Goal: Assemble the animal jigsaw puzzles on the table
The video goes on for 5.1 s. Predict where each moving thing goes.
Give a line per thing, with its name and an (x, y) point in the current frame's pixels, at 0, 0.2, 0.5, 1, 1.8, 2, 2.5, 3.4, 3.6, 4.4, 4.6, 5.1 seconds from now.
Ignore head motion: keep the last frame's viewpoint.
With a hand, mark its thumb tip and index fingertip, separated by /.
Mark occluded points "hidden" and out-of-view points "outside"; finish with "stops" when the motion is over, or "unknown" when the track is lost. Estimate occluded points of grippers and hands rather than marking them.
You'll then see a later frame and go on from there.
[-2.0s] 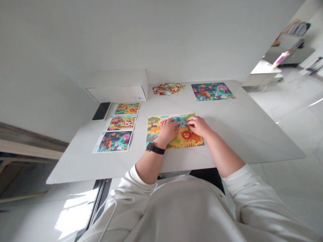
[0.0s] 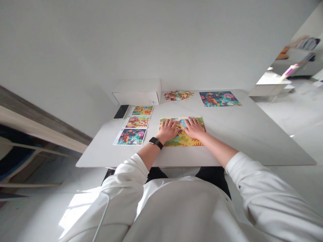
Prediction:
yellow safari animal puzzle: (182, 132) (182, 132) (181, 131) (189, 130) (227, 117) (225, 116) (224, 113) (227, 112) (230, 113) stops
left hand: (178, 129)/(177, 121) (174, 132)/(174, 123) (162, 146)/(162, 130) (169, 143)/(172, 132) (211, 129)/(210, 123) (211, 129)/(210, 122) (210, 124)/(209, 119) (211, 124)/(211, 119) (211, 124)/(211, 118) (172, 106)/(173, 100) (170, 98)/(169, 94) (176, 95)/(176, 93)
right hand: (183, 128)/(184, 120) (184, 132)/(183, 125) (193, 145)/(191, 134) (204, 144)/(200, 135) (244, 130)/(240, 124) (244, 129)/(239, 122) (241, 126)/(238, 120) (243, 125)/(239, 119) (243, 125)/(239, 119) (201, 108)/(198, 103) (190, 99)/(188, 96) (179, 95)/(179, 94)

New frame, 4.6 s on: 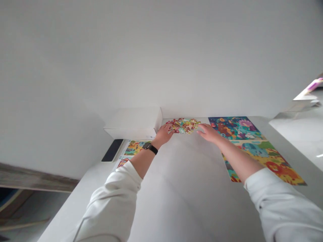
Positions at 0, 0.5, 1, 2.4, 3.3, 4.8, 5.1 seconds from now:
pile of loose puzzle pieces: (183, 126) (183, 126) (183, 128) (183, 144) stops
yellow and red puzzle piece: hidden hidden hidden hidden hidden (205, 148) (207, 157)
left hand: (173, 130)/(173, 125) (180, 124)/(180, 120) (181, 128)/(182, 122) (178, 151)/(177, 139) (175, 158)/(177, 167) (183, 170)/(184, 172) (184, 170)/(185, 171)
right hand: (197, 131)/(195, 126) (184, 124)/(184, 120) (182, 128)/(183, 122) (187, 153)/(186, 141) (200, 159)/(199, 153) (202, 153)/(206, 147) (205, 159)/(208, 157)

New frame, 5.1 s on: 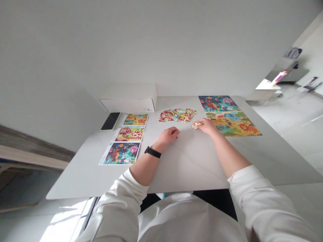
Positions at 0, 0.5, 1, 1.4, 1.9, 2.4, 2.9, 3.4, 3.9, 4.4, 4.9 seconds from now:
yellow and red puzzle piece: (196, 125) (185, 132) (185, 132) (188, 134) (201, 142) (203, 146) stops
left hand: (178, 132)/(179, 134) (183, 132)/(179, 135) (182, 131)/(179, 134) (184, 133)/(180, 136) (179, 136)/(180, 138) (179, 137)/(179, 138) (177, 135)/(178, 137) (172, 132)/(169, 126) (170, 129)/(167, 123) (168, 127)/(167, 122) (170, 125)/(169, 131)
right hand: (195, 126)/(197, 125) (186, 133)/(188, 134) (188, 132)/(189, 133) (187, 133)/(187, 130) (198, 144)/(201, 140) (203, 146)/(203, 143) (202, 144)/(203, 141) (191, 134)/(189, 128) (182, 128)/(183, 122) (184, 125)/(183, 121) (194, 111)/(192, 109)

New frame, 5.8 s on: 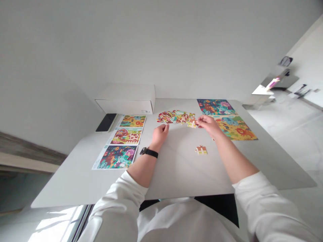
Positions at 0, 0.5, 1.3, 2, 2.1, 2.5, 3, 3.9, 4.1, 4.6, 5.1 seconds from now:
yellow and red puzzle piece: (193, 124) (192, 135) (189, 146) (193, 151) (193, 151) (193, 151) (193, 150) (194, 150) (194, 151) (188, 150) (179, 152)
left hand: (168, 125)/(166, 133) (177, 130)/(175, 130) (186, 147)/(184, 144) (186, 152)/(189, 147) (188, 154)/(190, 147) (188, 155)/(191, 149) (188, 154)/(192, 149) (190, 154)/(194, 151) (191, 154)/(194, 151) (185, 153)/(190, 149) (179, 154)/(184, 150)
right hand: (195, 121)/(198, 121) (195, 134)/(197, 135) (191, 144)/(192, 143) (193, 147)/(195, 146) (193, 147)/(195, 146) (194, 147)/(194, 146) (198, 144)/(197, 145) (199, 147)/(197, 144) (199, 147)/(197, 144) (198, 148)/(197, 145) (198, 148)/(199, 147)

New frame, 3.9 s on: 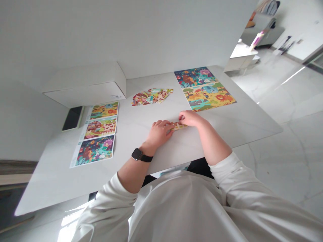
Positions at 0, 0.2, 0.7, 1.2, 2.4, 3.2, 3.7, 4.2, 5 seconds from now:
yellow and red puzzle piece: (175, 127) (175, 127) (169, 128) (160, 132) stops
pink and brown puzzle piece: hidden hidden hidden hidden (166, 97) (164, 101) (164, 118) (163, 117) (162, 121)
left hand: (172, 131)/(175, 127) (172, 131)/(175, 128) (166, 131)/(170, 127) (159, 134)/(164, 129) (135, 110)/(136, 113) (143, 110)/(143, 112) (158, 117)/(156, 117) stops
right hand: (180, 123)/(179, 121) (180, 123)/(178, 121) (179, 124)/(179, 121) (180, 124)/(180, 122) (166, 100)/(166, 96) (165, 102)/(169, 102) (164, 114)/(164, 114) (164, 109)/(164, 113) (163, 122)/(165, 121)

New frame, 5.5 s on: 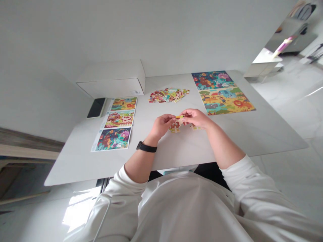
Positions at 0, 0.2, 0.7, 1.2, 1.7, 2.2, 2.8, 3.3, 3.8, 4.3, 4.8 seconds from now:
pink and brown puzzle piece: (180, 120) (192, 112) (194, 116) (194, 118) (189, 114) (181, 117) (194, 114) (195, 117) stops
left hand: (179, 119)/(176, 119) (178, 119)/(176, 118) (184, 130)/(187, 128) (193, 140)/(196, 134) (182, 125)/(183, 121) (179, 118)/(178, 118) (185, 130)/(188, 125) (192, 141)/(195, 132) stops
right hand: (180, 120)/(180, 117) (190, 112)/(191, 109) (190, 117)/(193, 114) (192, 118)/(193, 115) (188, 113)/(190, 112) (182, 117)/(183, 116) (194, 114)/(194, 112) (197, 117)/(195, 116) (194, 119)/(194, 117) (193, 121)/(195, 117) (192, 120)/(196, 118)

